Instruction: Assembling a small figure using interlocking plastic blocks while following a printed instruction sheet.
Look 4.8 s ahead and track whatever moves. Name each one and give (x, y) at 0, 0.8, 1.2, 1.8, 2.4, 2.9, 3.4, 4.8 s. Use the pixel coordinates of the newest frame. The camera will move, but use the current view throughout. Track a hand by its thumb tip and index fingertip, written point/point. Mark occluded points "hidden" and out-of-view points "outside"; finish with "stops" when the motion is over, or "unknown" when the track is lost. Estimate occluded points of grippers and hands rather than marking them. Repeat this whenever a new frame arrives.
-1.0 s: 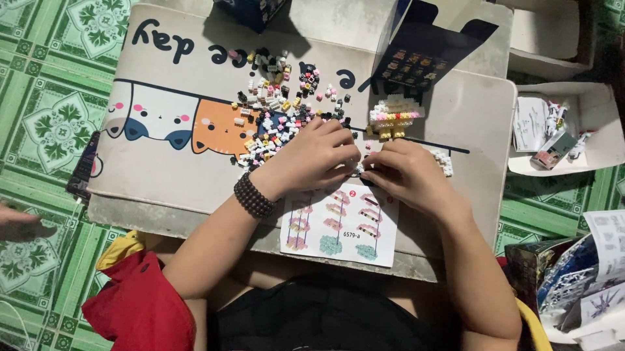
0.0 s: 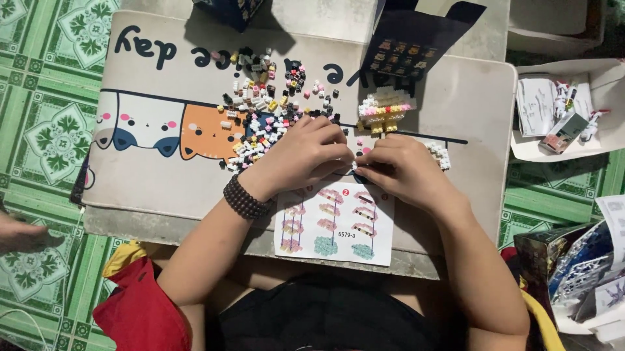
left hand: (345, 164)/(347, 161) (348, 165)/(345, 163) (346, 165)/(346, 164) (341, 165)/(346, 163) (347, 164)/(346, 163) (342, 167)/(347, 166) (277, 108)/(297, 99) (228, 156)/(228, 146)
right hand: (361, 172)/(359, 166) (361, 171)/(361, 167) (360, 172)/(361, 167) (360, 171)/(360, 167) (361, 171)/(361, 167) (361, 172)/(360, 168) (354, 174)/(356, 167) (349, 183)/(343, 177)

